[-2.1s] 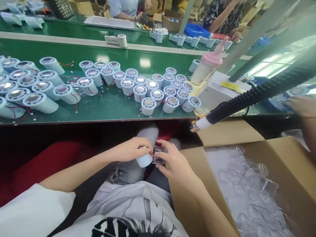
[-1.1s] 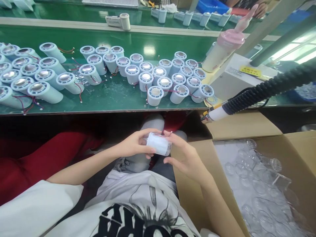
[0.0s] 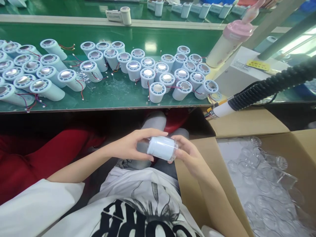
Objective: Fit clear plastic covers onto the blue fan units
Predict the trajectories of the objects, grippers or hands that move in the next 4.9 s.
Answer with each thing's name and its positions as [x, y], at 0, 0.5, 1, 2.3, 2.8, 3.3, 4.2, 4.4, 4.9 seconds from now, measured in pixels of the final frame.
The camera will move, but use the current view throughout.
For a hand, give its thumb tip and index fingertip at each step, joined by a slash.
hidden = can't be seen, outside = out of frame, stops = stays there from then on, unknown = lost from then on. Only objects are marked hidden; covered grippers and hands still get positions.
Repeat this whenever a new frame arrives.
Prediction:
light blue fan unit: [161, 147] [161, 151] [160, 147] hidden [187, 38] stops
clear plastic cover: [163, 148] [163, 151] [162, 148] hidden [187, 39] stops
light blue fan unit: [148, 78] [148, 78] [148, 78] [148, 78] [143, 78] [126, 71] [163, 141] [166, 142] [165, 143]
clear plastic cover: hidden hidden hidden hidden hidden [224, 154] [168, 145] stops
right hand: [173, 148]/[169, 141] [175, 139]/[164, 151] [172, 149]/[171, 138] [251, 175]/[229, 160] unknown

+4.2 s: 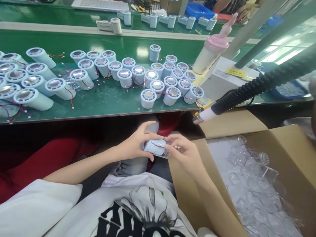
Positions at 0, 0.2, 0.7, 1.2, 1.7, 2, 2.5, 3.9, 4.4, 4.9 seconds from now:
light blue fan unit: [155, 147] [158, 148] [157, 149] [158, 152] [157, 153] [157, 154] [156, 153] hidden [144, 39] [144, 39]
clear plastic cover: [159, 151] [161, 148] [158, 149] [160, 153] [160, 155] [159, 155] [159, 154] hidden [144, 41] [144, 41]
light blue fan unit: [125, 78] [125, 78] [125, 78] [125, 78] [125, 78] [125, 78] [125, 78] [125, 78] [121, 79] [120, 100]
left hand: [154, 161]/[162, 139] [155, 160]/[163, 137] [152, 162]/[163, 134] [150, 167]/[164, 137] [149, 169]/[164, 140] [147, 170]/[163, 141] [148, 167]/[163, 141] unknown
right hand: [165, 143]/[171, 154] [171, 140]/[174, 150] [163, 162]/[165, 144] [166, 164]/[167, 145] [169, 151]/[166, 146] [170, 145]/[164, 149] [173, 140]/[158, 160] unknown

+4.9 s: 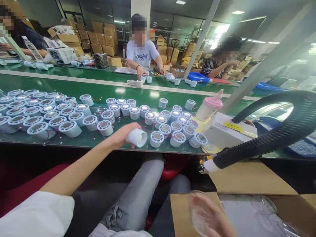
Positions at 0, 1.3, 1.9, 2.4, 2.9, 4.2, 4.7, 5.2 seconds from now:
light blue fan unit: [137, 138] [166, 194] [166, 198] [165, 200] [165, 203] [162, 107] [155, 94] [162, 105]
clear plastic cover: hidden [168, 196] [170, 200] [167, 201] [168, 203] [164, 108] [155, 95] [161, 105]
light blue fan unit: [157, 139] [157, 139] [157, 139] [157, 139] [157, 139] [157, 139] [157, 139] [155, 151]
left hand: [140, 127]/[140, 132] [160, 211]/[173, 180] [158, 216]/[174, 185] [156, 217]/[174, 187] [154, 218]/[174, 193] [180, 149]/[174, 149] [158, 98]/[153, 95] [158, 147]/[156, 146]

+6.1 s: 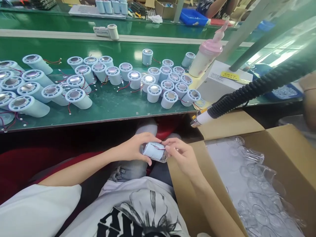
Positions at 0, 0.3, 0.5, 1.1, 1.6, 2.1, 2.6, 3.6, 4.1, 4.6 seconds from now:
light blue fan unit: [154, 151] [156, 146] [156, 150] [158, 155] [159, 156] [158, 156] [158, 154] [144, 75] [139, 46] [139, 46]
clear plastic cover: [159, 154] [157, 147] [157, 151] [159, 155] [160, 156] [159, 156] [158, 154] [144, 73] [139, 47] [139, 47]
light blue fan unit: [134, 80] [134, 80] [134, 80] [134, 80] [134, 80] [134, 80] [134, 80] [134, 80] [130, 80] [129, 113]
left hand: [152, 165]/[161, 143] [155, 156]/[160, 136] [154, 162]/[162, 138] [151, 169]/[165, 142] [150, 170]/[165, 143] [149, 170]/[166, 144] [152, 171]/[165, 140] unknown
right hand: [167, 145]/[169, 157] [161, 158]/[162, 146] [162, 164]/[163, 148] [167, 162]/[168, 147] [171, 150]/[166, 149] [169, 142]/[158, 161] [163, 169]/[166, 149] unknown

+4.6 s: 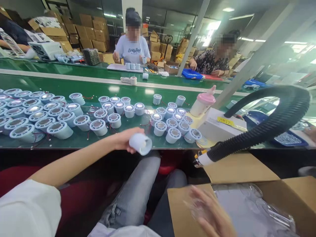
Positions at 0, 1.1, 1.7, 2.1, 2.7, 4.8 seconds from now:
light blue fan unit: [140, 144] [164, 186] [164, 195] [164, 197] [165, 197] [161, 102]
clear plastic cover: hidden [166, 187] [167, 197] [167, 198] [168, 199] [161, 102]
light blue fan unit: [126, 102] [126, 102] [126, 102] [126, 102] [126, 102] [140, 103]
left hand: [144, 129]/[144, 139] [162, 202]/[169, 174] [156, 214]/[172, 181] [155, 214]/[173, 184] [157, 214]/[171, 186] [148, 108]/[141, 103]

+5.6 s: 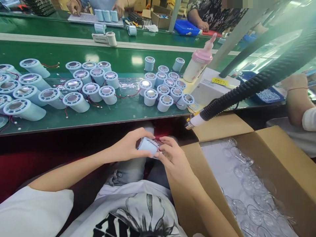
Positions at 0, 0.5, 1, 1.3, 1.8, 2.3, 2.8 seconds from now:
light blue fan unit: [148, 147] [152, 154] [153, 156] [153, 158] [153, 160] [154, 160] [153, 156]
clear plastic cover: [155, 149] [155, 155] [156, 157] [156, 159] [156, 160] [157, 161] [155, 156]
left hand: [153, 156]/[154, 139] [148, 167]/[160, 145] [147, 171]/[160, 142] [146, 174]/[160, 145] [145, 174]/[159, 147] [144, 174]/[161, 148] [148, 166]/[157, 141]
right hand: [155, 153]/[156, 156] [166, 147]/[168, 159] [158, 171]/[162, 151] [160, 169]/[162, 150] [163, 155]/[161, 151] [165, 145]/[154, 167] [162, 165]/[159, 157]

